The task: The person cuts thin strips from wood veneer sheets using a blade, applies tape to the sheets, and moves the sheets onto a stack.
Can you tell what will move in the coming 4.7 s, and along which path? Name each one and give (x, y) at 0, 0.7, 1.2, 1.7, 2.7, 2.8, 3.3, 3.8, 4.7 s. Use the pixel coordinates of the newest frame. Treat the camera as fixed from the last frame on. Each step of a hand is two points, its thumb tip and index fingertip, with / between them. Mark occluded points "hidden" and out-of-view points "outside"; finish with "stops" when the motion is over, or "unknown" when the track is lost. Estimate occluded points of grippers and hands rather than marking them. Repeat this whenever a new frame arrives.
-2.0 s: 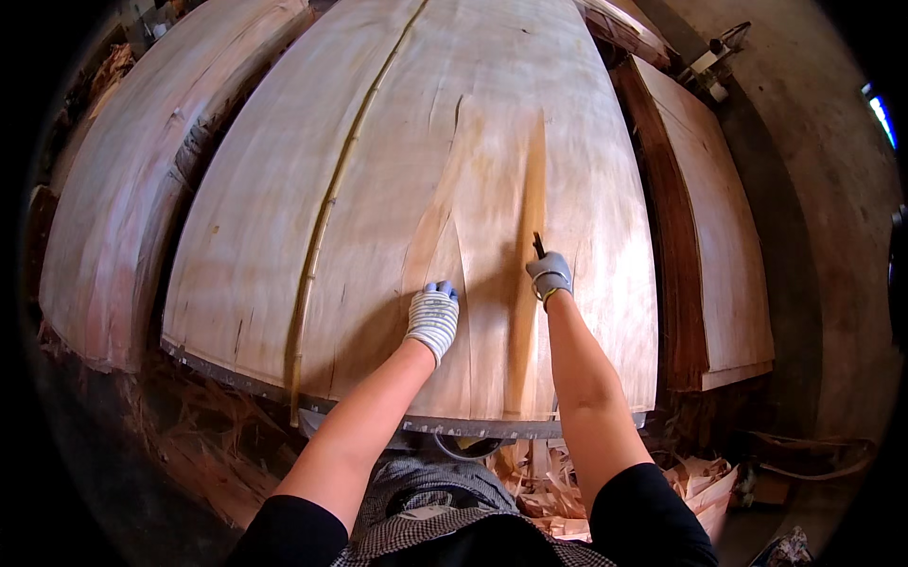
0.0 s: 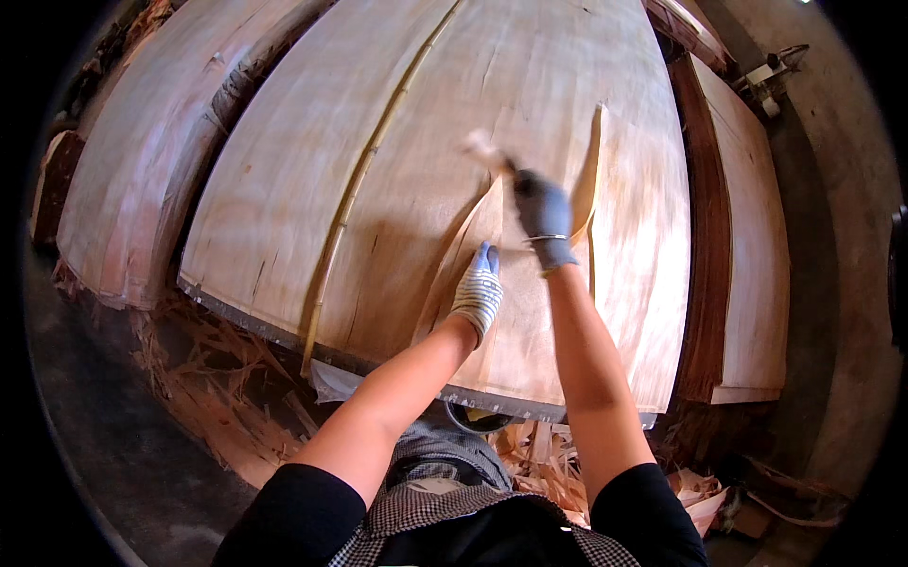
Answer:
small black knife: (511, 167) (468, 302) (456, 300) (592, 365) (619, 415) (633, 411) (593, 388) (591, 392) (584, 253)
wide veneer patching piece: (624, 227) (624, 227) (624, 227) (624, 227) (613, 266) (612, 267) (583, 264) (584, 268) (580, 225)
thin veneer offcut strip: hidden hidden (318, 171) (304, 235) stops
left hand: (475, 270)/(480, 249) (454, 259)/(463, 244) (290, 118)/(287, 110) (412, 285)/(420, 248) (619, 288)/(617, 290) (620, 280)/(619, 281) (546, 267)/(561, 267) (557, 350)/(576, 321) (575, 240)/(595, 231)
right hand: (513, 186)/(511, 184) (468, 312)/(467, 296) (460, 314)/(458, 300) (584, 372)/(593, 358) (612, 413)/(604, 412) (630, 407)/(614, 404) (577, 395)/(579, 395) (578, 401)/(577, 401) (580, 269)/(581, 273)

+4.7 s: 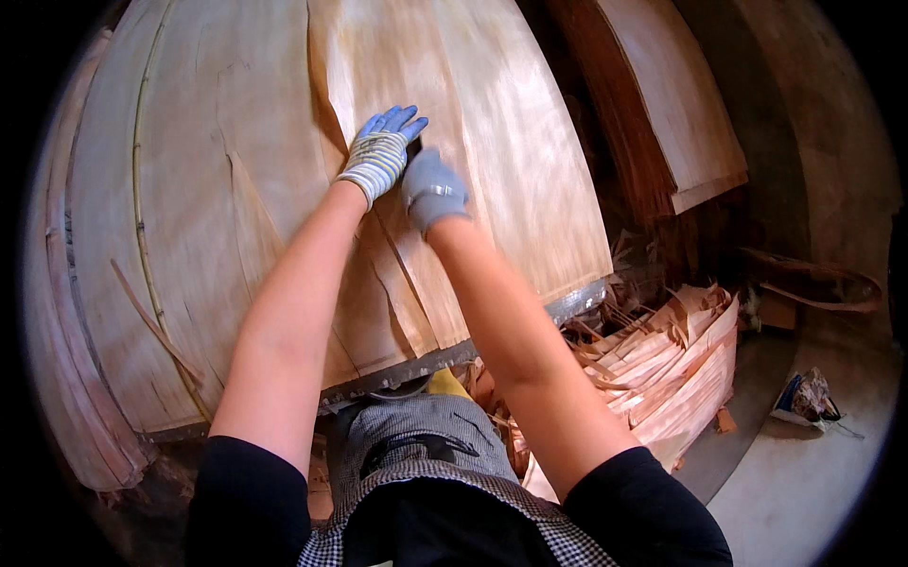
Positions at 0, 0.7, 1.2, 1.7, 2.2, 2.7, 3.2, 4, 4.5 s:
small black knife: (416, 147) (462, 192) (514, 386) (442, 266) (447, 262) (454, 258) (469, 244) (433, 405) (415, 488)
wide veneer patching piece: (397, 120) (397, 120) (397, 120) (378, 88) (353, 43) (58, 185) (112, 288) (127, 343) (127, 343)
white tape strip: hidden hidden hidden hidden hidden hidden hidden (316, 414) (362, 465)
left hand: (398, 139)/(420, 115) (429, 170)/(418, 107) (423, 172)/(421, 118) (371, 72)/(344, 54) (297, 17)/(296, 23) unknown
right hand: (418, 170)/(427, 171) (469, 210)/(478, 203) (515, 397)/(526, 390) (447, 278)/(454, 272) (455, 280)/(460, 278) (460, 268)/(466, 266) (468, 256)/(476, 252) (420, 428)/(406, 421) (367, 472)/(366, 466)

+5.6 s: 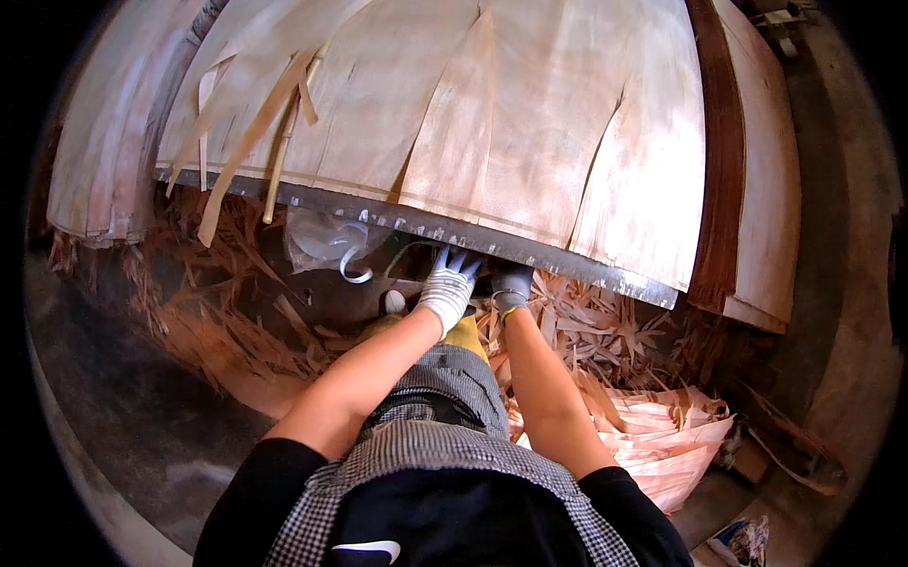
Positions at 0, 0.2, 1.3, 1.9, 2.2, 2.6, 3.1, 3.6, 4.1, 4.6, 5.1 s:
small black knife: hidden hidden (671, 338) (621, 124) (626, 135) (631, 112) (628, 133) (618, 227) (613, 224) (561, 120) (493, 26)
white tape strip: (518, 302) (537, 297) (619, 371) (628, 175) (624, 163) (627, 152) (636, 188) (659, 252) (621, 264) (636, 212) (525, 69)
left hand: (469, 278)/(480, 260) (465, 277)/(477, 259) (596, 306)/(597, 298) (591, 132)/(597, 109) (595, 128)/(600, 91) (593, 125)/(598, 88) (611, 145)/(619, 127) (563, 219)/(560, 177) (563, 247)/(563, 214) (607, 246)/(614, 221) (452, 55)/(432, 28)
right hand: (493, 251)/(506, 243) (590, 329)/(590, 330) (705, 314)/(702, 313) (611, 126)/(618, 134) (622, 137)/(623, 141) (617, 118)/(614, 125) (620, 135)/(622, 144) (614, 236)/(611, 240) (607, 231)/(607, 233) (639, 216)/(636, 213) (484, 38)/(486, 47)

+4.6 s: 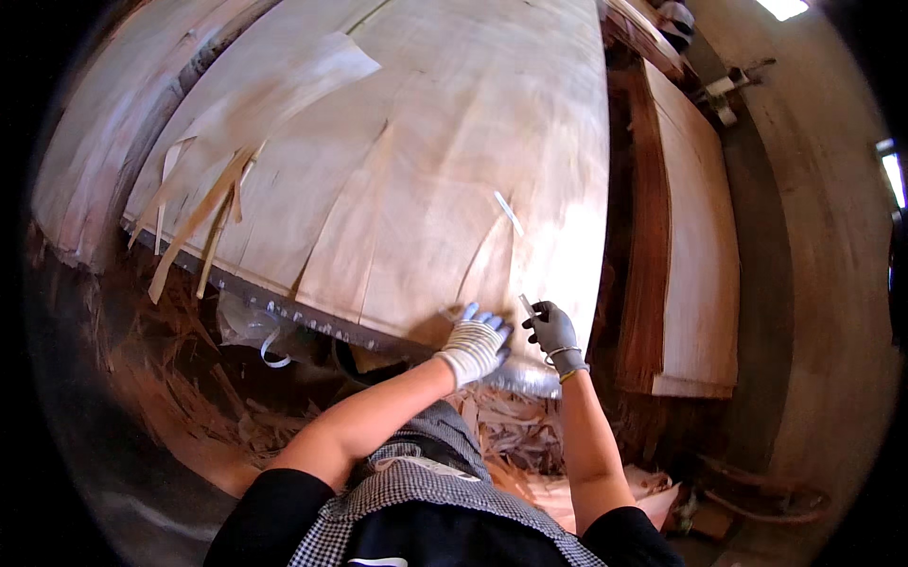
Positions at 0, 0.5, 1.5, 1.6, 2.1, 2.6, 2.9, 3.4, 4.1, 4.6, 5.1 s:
small black knife: (458, 228) (409, 136) (406, 249) (369, 273) (389, 261) (408, 221) (431, 204) (411, 113) (477, 124) hidden hidden
white tape strip: (531, 312) (431, 179) (389, 257) (355, 283) (411, 305) (396, 239) (418, 213) (406, 121) hidden hidden hidden
left hand: (496, 346)/(504, 322) (369, 164)/(354, 137) (299, 219)/(299, 200) (282, 271)/(276, 250) (329, 295)/(317, 271) (350, 262)/(342, 241) (383, 257)/(380, 234) (397, 124)/(398, 107) (395, 84)/(393, 75) (238, 371)/(230, 374) (296, 305)/(297, 307)
right hand: (532, 316)/(531, 314) (398, 148)/(401, 156) (407, 254)/(409, 262) (366, 283)/(369, 290) (379, 271)/(389, 282) (398, 233)/(400, 243) (424, 210)/(429, 211) (407, 115)/(413, 120) (468, 135)/(482, 141) (495, 299)/(494, 300) (389, 402)/(388, 390)

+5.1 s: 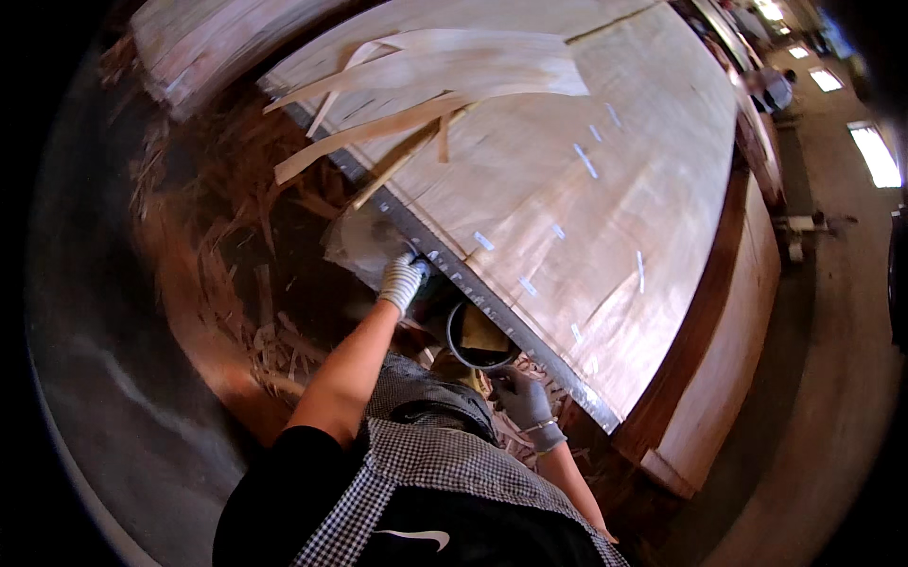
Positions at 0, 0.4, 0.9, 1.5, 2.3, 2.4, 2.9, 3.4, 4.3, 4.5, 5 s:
small black knife: hidden hidden hidden hidden hidden hidden hidden hidden (712, 232) (699, 218) (710, 243)
white tape strip: hidden (424, 332) (460, 353) (532, 424) (583, 471) (603, 459) (667, 413) (714, 370) (709, 218) (697, 199) (710, 251)
large pale veneer sheet: (610, 128) (610, 128) (610, 128) (610, 128) (610, 128) (610, 128) (610, 128) (610, 128) (618, 95) (601, 96) (601, 134)
left hand: (426, 260)/(420, 261) (415, 411)/(421, 405) (440, 365)/(440, 359) (463, 350)/(473, 340) (597, 454)/(595, 440) (636, 468)/(643, 454) (689, 450)/(686, 444) (720, 352)/(723, 342) (677, 281)/(672, 271) (675, 292)/(669, 282) (674, 315)/(665, 307)
right hand: (495, 385)/(495, 374) (439, 343)/(429, 344) (489, 371)/(488, 367) (478, 347)/(487, 339) (601, 461)/(604, 460) (622, 461)/(625, 461) (690, 448)/(690, 444) (738, 394)/(733, 393) (711, 211)/(707, 209) (697, 196)/(694, 196) (705, 223)/(704, 223)

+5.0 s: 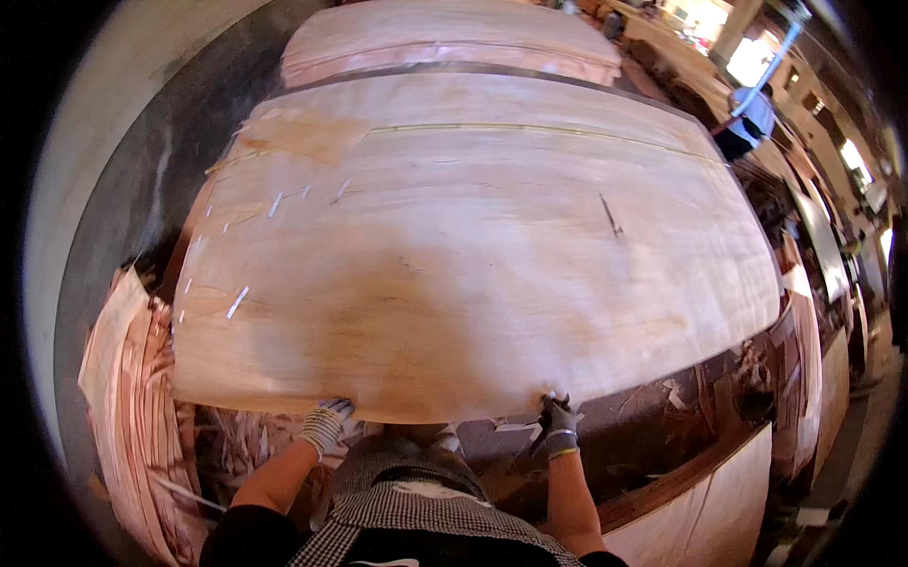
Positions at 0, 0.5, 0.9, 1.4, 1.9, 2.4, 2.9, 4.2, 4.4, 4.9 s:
small black knife: (542, 432) (568, 391) (504, 257) (470, 220) (518, 292) (560, 364) hidden (726, 362) hidden hidden
wide veneer patching piece: (305, 137) (305, 137) (305, 137) (305, 137) (314, 147) (303, 151) (305, 154) (479, 170) (510, 208) (555, 232)
white tape strip: (531, 442) (534, 425) (500, 301) (481, 283) (492, 312) (520, 332) (529, 324) (608, 373) (632, 373) (693, 384)
large pale veneer sheet: (475, 227) (452, 228) stops
left hand: (351, 425)/(353, 408) (393, 346)/(394, 341) (409, 224)/(403, 196) (443, 224)/(446, 213) (351, 184)/(340, 171) (305, 175)/(310, 166) (302, 159)/(285, 155) (467, 198)/(473, 195) (519, 240)/(522, 240) (584, 257)/(589, 257)
right hand: (548, 395)/(550, 398) (561, 388)/(560, 388) (492, 262)/(490, 267) (470, 217)/(474, 222) (502, 292)/(502, 294) (548, 361)/(549, 363) (564, 337)/(565, 349) (710, 375)/(700, 385) (707, 432)/(689, 428) (690, 359)/(678, 353)

